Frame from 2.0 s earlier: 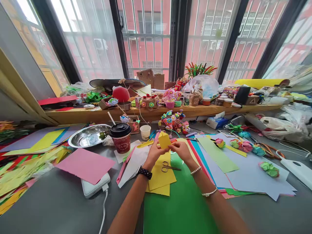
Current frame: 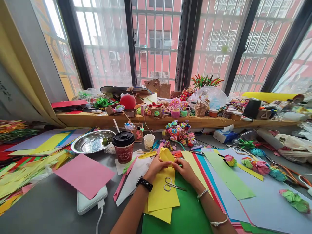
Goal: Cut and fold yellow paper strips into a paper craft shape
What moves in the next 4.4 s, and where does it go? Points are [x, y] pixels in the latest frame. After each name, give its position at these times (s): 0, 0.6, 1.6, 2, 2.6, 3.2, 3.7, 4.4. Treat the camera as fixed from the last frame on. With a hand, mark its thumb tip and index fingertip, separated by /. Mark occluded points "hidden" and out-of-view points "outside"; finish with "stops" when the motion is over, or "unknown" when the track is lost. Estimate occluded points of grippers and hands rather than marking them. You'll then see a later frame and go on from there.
small folded yellow paper: [167, 155] [170, 161] [172, 162] stops
left hand: [173, 162]/[169, 156] [168, 157]/[166, 157] [168, 162]/[167, 158] [168, 161]/[169, 158] [169, 156]/[171, 159] [170, 161]/[170, 162] stops
right hand: [172, 163]/[174, 167] [177, 161]/[177, 165] [178, 161]/[175, 158] [178, 162]/[175, 159] [178, 162]/[174, 160] [175, 160]/[172, 160] stops

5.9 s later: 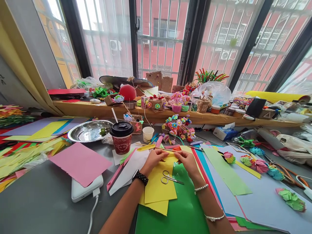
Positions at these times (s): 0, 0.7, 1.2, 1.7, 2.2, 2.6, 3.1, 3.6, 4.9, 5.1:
left hand: [170, 154]/[168, 157] [168, 151]/[167, 152] [167, 150]/[167, 151] [166, 148]/[165, 147] [172, 156]/[171, 153] [172, 155]/[171, 154] [171, 154]/[169, 151] [167, 154]/[167, 152] [166, 150]/[167, 152] [167, 153]/[167, 154]

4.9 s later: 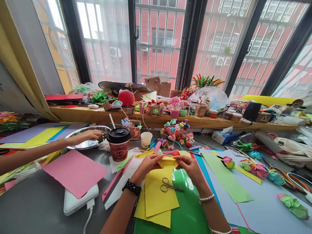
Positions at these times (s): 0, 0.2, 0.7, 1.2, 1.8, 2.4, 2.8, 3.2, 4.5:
left hand: [165, 155]/[166, 157] [166, 158]/[166, 159] [166, 158]/[167, 158] [168, 159]/[168, 160] [167, 158]/[167, 160] [168, 161]/[167, 163] stops
right hand: [177, 160]/[174, 157] [176, 160]/[173, 158] [176, 160]/[173, 158] [174, 160]/[172, 161] stops

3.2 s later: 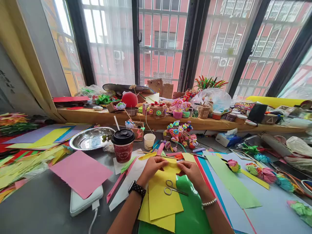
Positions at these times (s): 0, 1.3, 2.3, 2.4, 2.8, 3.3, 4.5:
small folded yellow paper: [172, 164] [172, 163] [172, 164] [172, 163] [171, 162] [173, 161] [169, 156]
left hand: [169, 161]/[168, 165] [169, 161]/[169, 165] [172, 163]/[172, 166] [172, 164]/[172, 167] [169, 161]/[168, 166] [168, 158]/[169, 162] [171, 156]/[168, 157]

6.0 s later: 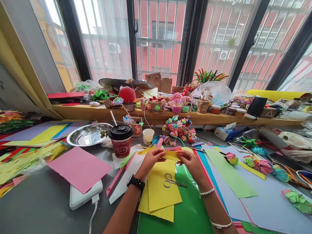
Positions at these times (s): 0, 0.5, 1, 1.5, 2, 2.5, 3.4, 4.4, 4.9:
left hand: [167, 153]/[167, 152] [168, 154]/[169, 157] [170, 154]/[170, 157] [171, 156]/[170, 157] [171, 156]/[169, 157] [173, 157]/[170, 158] [171, 157]/[170, 158] [172, 158]/[170, 158] [174, 160]/[172, 162]
right hand: [178, 154]/[176, 153] [175, 157]/[172, 156] [175, 155]/[172, 157] [173, 157]/[171, 158] [173, 157]/[172, 158] [172, 157]/[173, 159] [174, 155]/[175, 159] [175, 155]/[175, 158] [174, 157]/[174, 159]

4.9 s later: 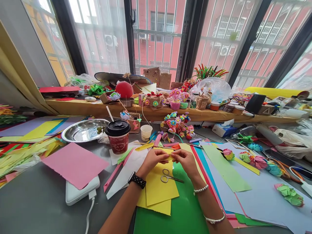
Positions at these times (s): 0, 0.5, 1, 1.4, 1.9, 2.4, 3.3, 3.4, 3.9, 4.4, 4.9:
left hand: [172, 156]/[169, 158] [169, 155]/[170, 157] [170, 156]/[171, 158] [170, 158]/[168, 157] [169, 153]/[164, 147] [168, 153]/[165, 151] [168, 159]/[167, 157] [167, 159]/[167, 158] [165, 159]/[166, 156] [167, 155]/[167, 156] [170, 159]/[169, 157]

